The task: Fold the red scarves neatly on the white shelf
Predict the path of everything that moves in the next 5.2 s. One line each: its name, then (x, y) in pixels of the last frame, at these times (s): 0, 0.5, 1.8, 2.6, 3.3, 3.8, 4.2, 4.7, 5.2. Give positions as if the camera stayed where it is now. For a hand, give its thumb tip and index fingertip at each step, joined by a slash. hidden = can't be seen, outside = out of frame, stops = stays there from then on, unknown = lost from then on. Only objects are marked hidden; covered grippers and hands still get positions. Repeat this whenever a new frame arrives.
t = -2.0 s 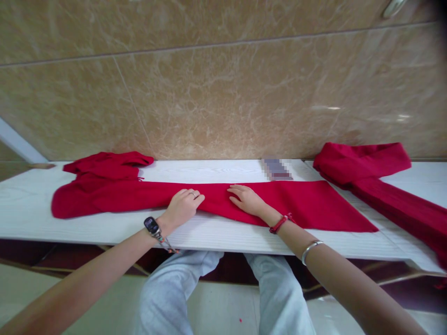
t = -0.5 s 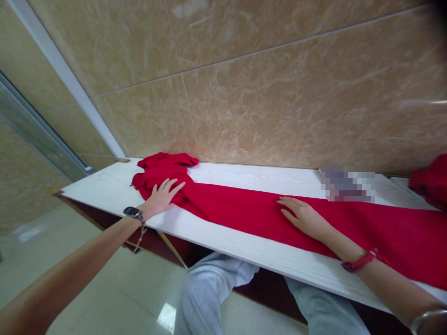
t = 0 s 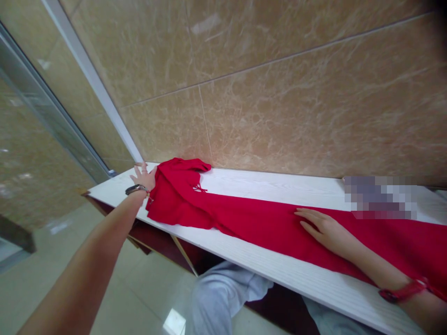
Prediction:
long red fringed scarf: (265, 223) (267, 224) (267, 206) (266, 205) (272, 205) (268, 207) (267, 206) (270, 208) (271, 216)
left hand: (156, 178)/(157, 167) (176, 185)/(175, 182) (296, 237)/(297, 235) (297, 233)/(295, 235) (293, 227)/(296, 229) (299, 234)/(297, 234) (299, 238)/(294, 236) (286, 237)/(286, 234) (270, 232)/(270, 233)
right hand: (300, 222)/(292, 214) (301, 222)/(292, 214) (362, 259)/(325, 239) (354, 258)/(347, 248) (360, 254)/(354, 255) (317, 243)/(310, 241) (319, 240)/(313, 241) (306, 239)/(306, 242) (284, 246)/(283, 236)

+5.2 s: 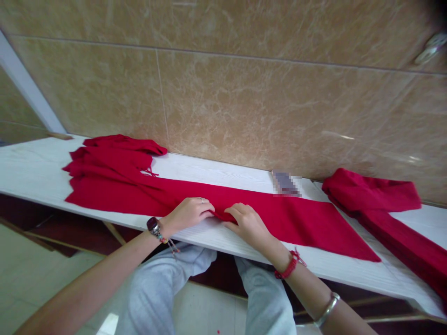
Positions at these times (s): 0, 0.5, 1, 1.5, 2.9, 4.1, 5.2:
long red fringed scarf: (217, 198) (212, 200) (213, 199) (212, 200) (215, 200) (207, 200) (211, 204)
left hand: (214, 212)/(214, 213) (204, 214)/(202, 214) (200, 217)/(202, 214) (198, 215)/(200, 218) (189, 203)/(197, 195) (174, 217)/(177, 216) (153, 210)/(158, 212)
right hand: (224, 222)/(224, 214) (217, 217)/(220, 220) (211, 219)/(212, 221) (206, 223)/(208, 226) (208, 223)/(207, 228) (188, 216)/(188, 220) (174, 216)/(175, 216)

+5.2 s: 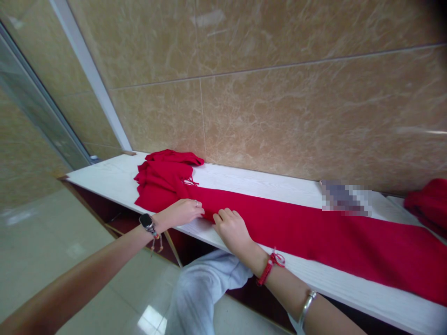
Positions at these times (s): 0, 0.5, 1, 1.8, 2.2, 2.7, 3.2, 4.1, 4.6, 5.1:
long red fringed scarf: (251, 214) (251, 216) (249, 216) (256, 216) (258, 218) (260, 215) (270, 207) (280, 214) (277, 209) (292, 216)
right hand: (217, 223)/(217, 222) (214, 222)/(214, 226) (213, 229)/(213, 232) (293, 248)/(280, 235) (284, 245)/(278, 241) (276, 242)/(274, 244) (296, 235)/(289, 232) outside outside outside

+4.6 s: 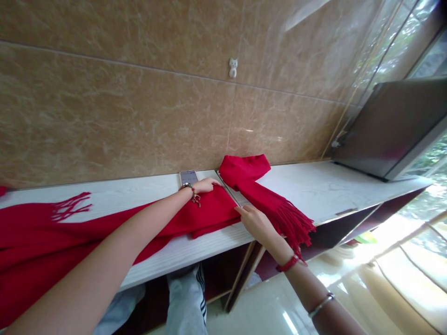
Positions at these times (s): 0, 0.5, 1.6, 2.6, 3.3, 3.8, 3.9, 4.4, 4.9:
left hand: (212, 190)/(221, 187) (219, 231)/(220, 207) (186, 235)/(204, 228) (185, 238)/(204, 223) (195, 221)/(199, 203) (199, 226)/(204, 209) (201, 232)/(206, 211) (209, 233)/(217, 208) (207, 238)/(222, 227)
right hand: (243, 214)/(235, 209) (245, 210)/(239, 205) (239, 225)/(229, 219) (239, 234)/(229, 231) (234, 211)/(226, 206) (241, 218)/(231, 213) (242, 219)/(233, 213) (238, 210)/(232, 208) (245, 221)/(238, 220)

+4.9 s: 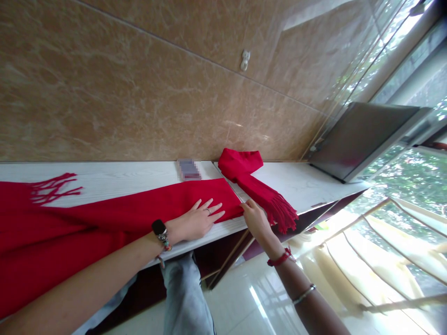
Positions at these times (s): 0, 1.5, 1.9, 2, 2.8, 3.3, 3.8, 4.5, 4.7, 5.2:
long red fringed scarf: (119, 218) (124, 220) (125, 221) (124, 221) (126, 225) (126, 225) (123, 225) (123, 224) (121, 220) (123, 230)
left hand: (213, 224)/(226, 214) (218, 202)/(205, 186) (219, 203)/(203, 186) (215, 200)/(203, 186) (206, 196)/(203, 186) (206, 197)/(201, 186) (206, 197)/(201, 186) (203, 196)/(200, 186) (197, 197)/(191, 186) (52, 247)/(49, 211)
right hand: (246, 209)/(238, 208) (211, 188)/(208, 182) (218, 182)/(215, 177) (220, 179)/(215, 174) (224, 205)/(219, 201) (211, 188)/(209, 183) (214, 198)/(212, 188) (209, 194)/(206, 186) (209, 193)/(207, 185) (210, 194)/(208, 190)

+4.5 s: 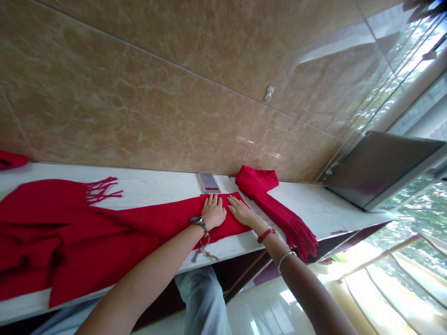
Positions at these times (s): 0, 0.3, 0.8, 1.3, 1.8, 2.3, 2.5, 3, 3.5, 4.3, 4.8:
long red fringed scarf: (150, 227) (150, 223) (154, 233) (151, 238) (154, 247) (142, 250) (142, 246) (131, 245) (131, 242) (134, 218) (134, 219)
left hand: (224, 209)/(220, 198) (220, 209)/(213, 198) (101, 240)/(102, 208) outside (8, 209)/(4, 201) outside (19, 232)/(42, 204) (43, 265)/(70, 257) (77, 268)/(98, 243) (75, 223)/(88, 219) (24, 224)/(32, 199)
right hand: (228, 207)/(225, 199) (229, 207)/(226, 198) (229, 208)/(226, 203) (158, 219)/(150, 209) (149, 227)/(141, 222) (148, 224)/(143, 219) (149, 229)/(142, 218) (152, 228)/(144, 218) (168, 250)/(156, 235) (170, 238)/(162, 224) (184, 229)/(164, 225)

